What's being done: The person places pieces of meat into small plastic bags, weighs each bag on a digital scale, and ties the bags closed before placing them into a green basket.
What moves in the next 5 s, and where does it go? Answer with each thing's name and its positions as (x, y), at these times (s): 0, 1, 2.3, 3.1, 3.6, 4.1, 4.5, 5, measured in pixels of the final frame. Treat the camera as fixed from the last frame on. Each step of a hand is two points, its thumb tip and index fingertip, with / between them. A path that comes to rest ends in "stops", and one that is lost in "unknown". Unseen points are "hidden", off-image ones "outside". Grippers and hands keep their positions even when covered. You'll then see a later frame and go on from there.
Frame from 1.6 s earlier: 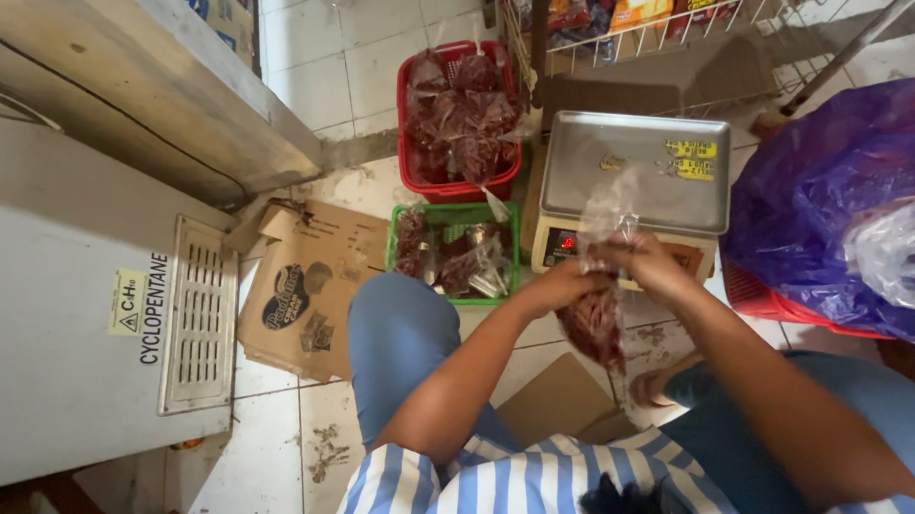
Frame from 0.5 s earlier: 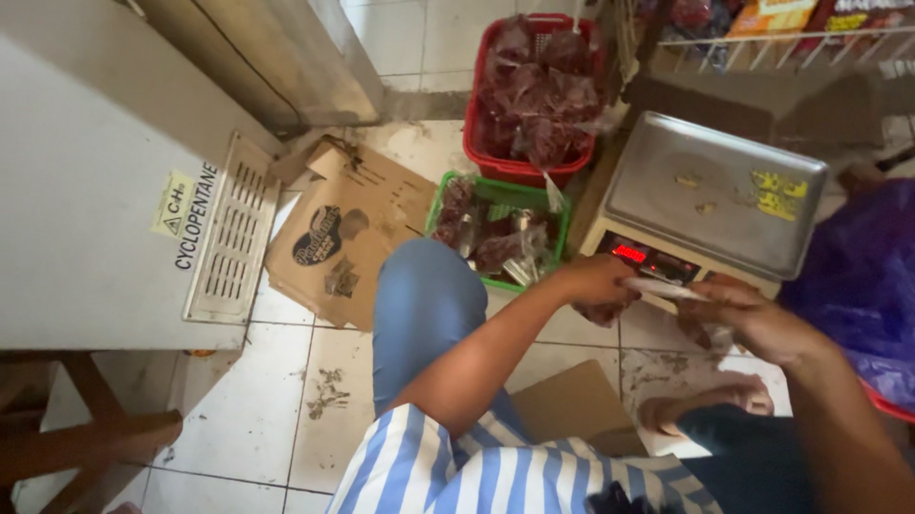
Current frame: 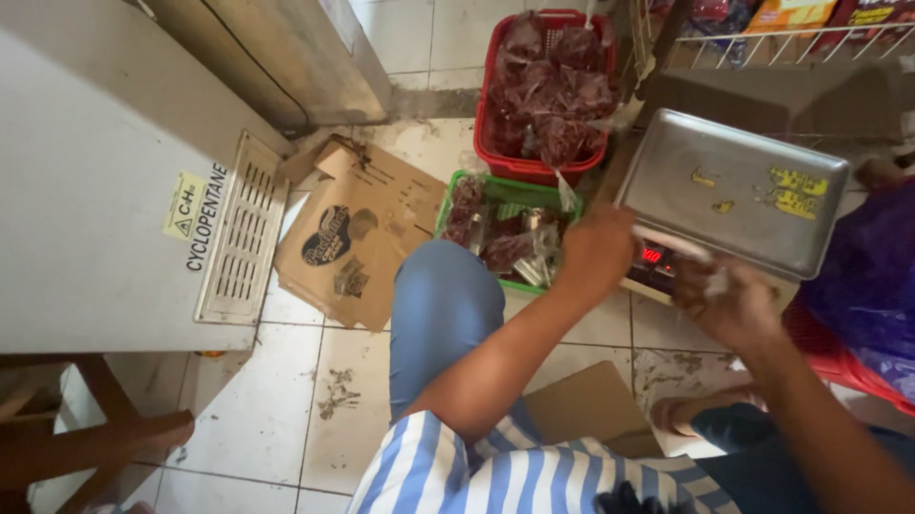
small plastic bag of red pieces: (643, 257) (660, 280) (651, 283) (665, 274) (662, 297) (671, 259) (634, 287) (602, 316)
left hand: (635, 249)/(631, 219) (643, 268)/(648, 251) (652, 275)/(649, 257) (659, 273)/(670, 256) (660, 260)/(661, 258) (673, 256)/(675, 253) (651, 250)/(655, 246) (559, 258)/(557, 249)
right hand: (717, 258)/(711, 272) (654, 290)/(664, 267) (675, 289)/(675, 262) (675, 264)/(686, 258) (684, 269)/(691, 251) (671, 271)/(687, 241) (635, 284)/(638, 276) (605, 281)/(591, 297)

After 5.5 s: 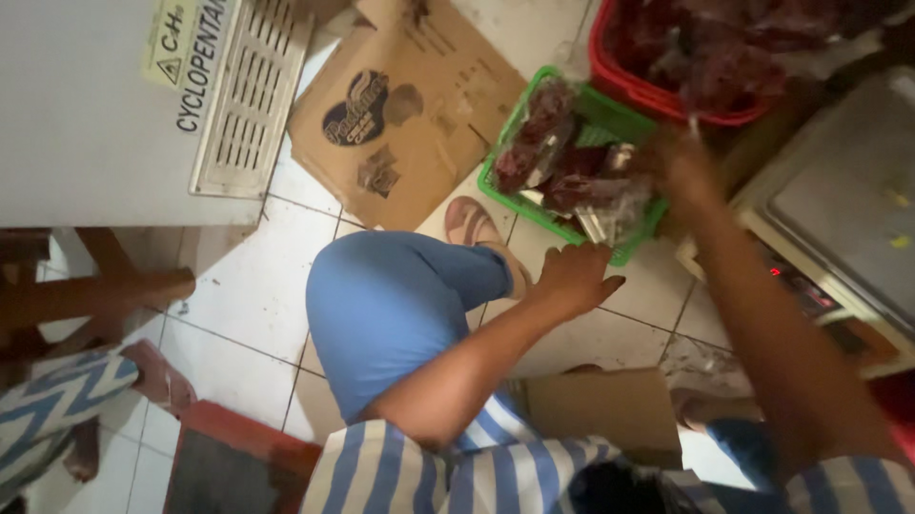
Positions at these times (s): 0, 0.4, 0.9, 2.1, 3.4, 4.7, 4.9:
small plastic bag of red pieces: (520, 161) (516, 171) (580, 190) (776, 505) outside outside (878, 457)
left hand: (621, 281)/(605, 258) (567, 253)/(545, 240) (575, 246)/(559, 195) (735, 419)/(736, 398) (777, 336)/(786, 333) (758, 372)/(772, 323) (820, 403)/(871, 360)
right hand: (661, 138)/(652, 138) (511, 192)/(504, 151) (564, 222)/(580, 201) (856, 449)/(848, 434) outside (834, 374)/(841, 356) (840, 411)/(835, 389)

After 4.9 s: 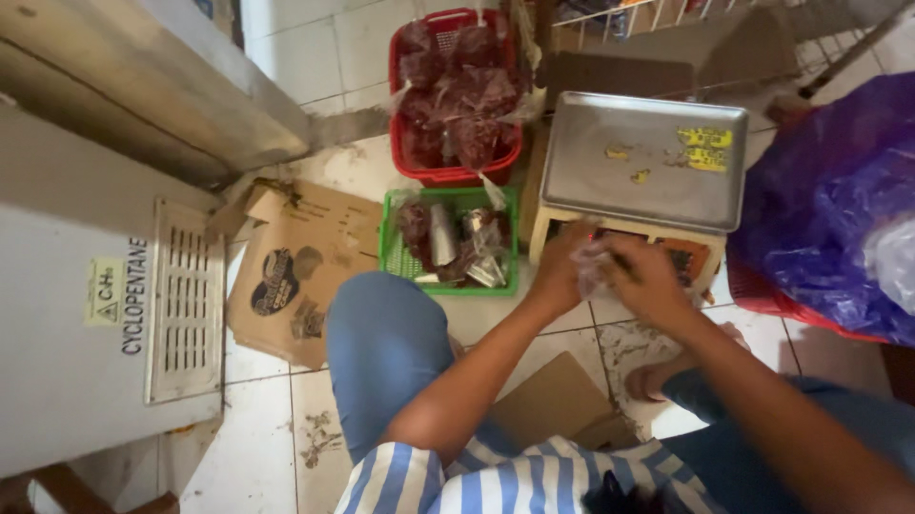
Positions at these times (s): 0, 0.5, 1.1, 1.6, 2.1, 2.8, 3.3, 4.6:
small plastic bag of red pieces: (590, 261) (593, 320) (575, 327) (538, 310) (574, 260) (602, 268) (613, 275) (584, 288)
left hand: (601, 266)/(596, 223) (612, 272)/(611, 284) (605, 280)/(604, 281) (571, 293)/(559, 293) (564, 243)/(568, 230) (574, 259)/(579, 247) (603, 281)/(615, 262) (574, 290)/(577, 271)
right hand: (607, 262)/(595, 251) (663, 233)/(673, 195) (679, 224)/(684, 203) (638, 288)/(628, 288) (616, 271)/(607, 274) (605, 272)/(612, 260) (621, 271)/(616, 259) (593, 275)/(588, 262)

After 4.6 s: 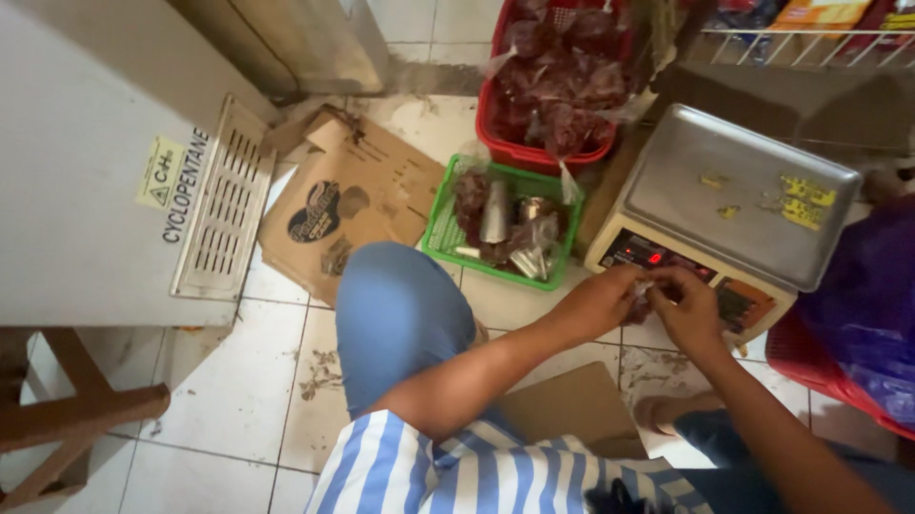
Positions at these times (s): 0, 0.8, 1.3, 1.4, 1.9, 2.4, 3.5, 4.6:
small plastic bag of red pieces: (640, 301) (612, 293) (633, 290) (632, 288) (590, 325) (573, 123) hidden hidden
small plastic bag of red pieces: (500, 250) (500, 250) (500, 250) (500, 250) (500, 250) (500, 250) (655, 235) (736, 201)
left hand: (632, 300)/(642, 282) (624, 268)/(625, 267) (638, 279)/(636, 273) (638, 285)/(643, 277) (598, 269)/(585, 252) (567, 294)/(549, 284) (605, 316)/(587, 299) (618, 293)/(599, 272)
right hand: (651, 290)/(650, 276) (639, 299)/(643, 278) (622, 299)/(622, 283) (624, 304)/(622, 291) (598, 292)/(600, 311) (572, 151)/(567, 149) (714, 198)/(731, 191) (716, 302)/(732, 268)

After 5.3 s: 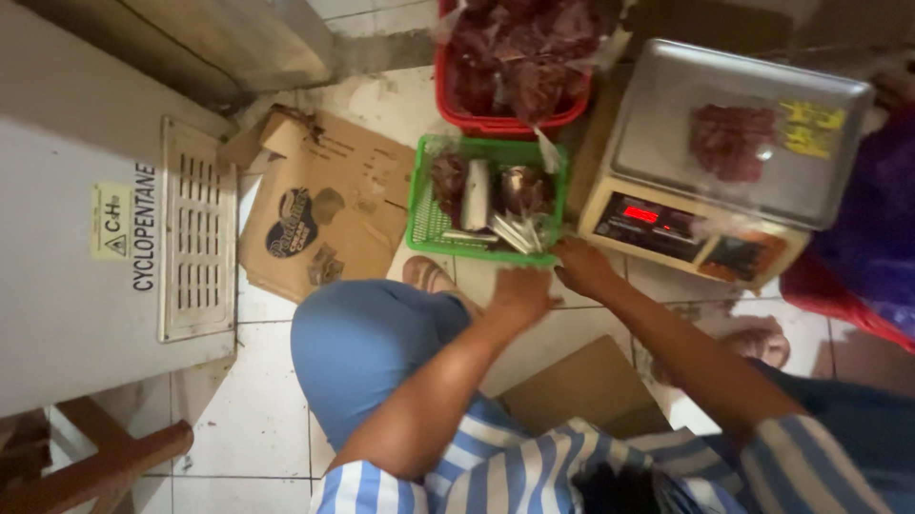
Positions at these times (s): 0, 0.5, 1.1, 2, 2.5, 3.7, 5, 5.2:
open plastic bag of red pieces: (525, 191) (525, 189) (622, 251) (660, 277) (663, 288) (624, 307) (645, 319) (648, 311)
left hand: (562, 303)/(543, 285) (559, 300)/(538, 287) (631, 263)/(625, 213) (617, 258)/(621, 230) (625, 268)/(629, 238) (596, 273)/(604, 263) (627, 284)/(619, 283) (617, 272)/(621, 275)
right hand: (561, 271)/(550, 254) (545, 215)/(541, 202) (688, 264)/(683, 229) (763, 291)/(762, 267) (743, 302)/(733, 280) (669, 310)/(659, 314) (658, 314)/(654, 291) (667, 301)/(670, 291)

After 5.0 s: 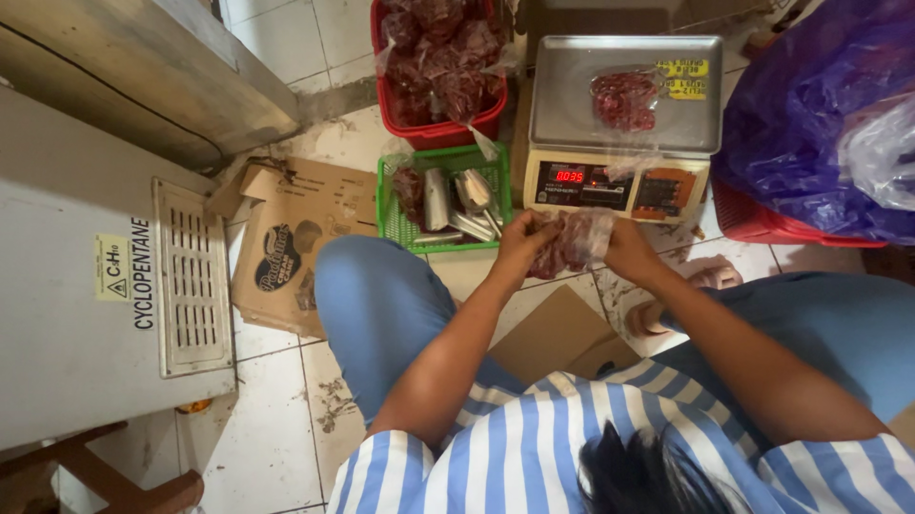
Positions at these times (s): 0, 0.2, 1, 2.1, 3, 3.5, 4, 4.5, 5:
open plastic bag of red pieces: (568, 241) (570, 236) (571, 238) (565, 249) (574, 244) (593, 257) (581, 253) (563, 241) (509, 217)
handful of red pieces: hidden hidden hidden hidden hidden hidden hidden (580, 225) (627, 184)
left hand: (554, 226)/(549, 227) (545, 219)/(549, 221) (531, 215)/(541, 220) (550, 227)/(552, 220) (541, 231)/(545, 228) (586, 232)/(582, 216) (572, 235)/(576, 214) (551, 226)/(561, 229) (486, 196)/(490, 189)
right hand: (583, 242)/(577, 226) (589, 232)/(592, 225) (597, 224)/(597, 219) (601, 248)/(602, 240) (603, 222)/(596, 210) (593, 232)/(588, 220) (587, 238)/(582, 230) (584, 224)/(580, 207) (645, 177)/(638, 165)

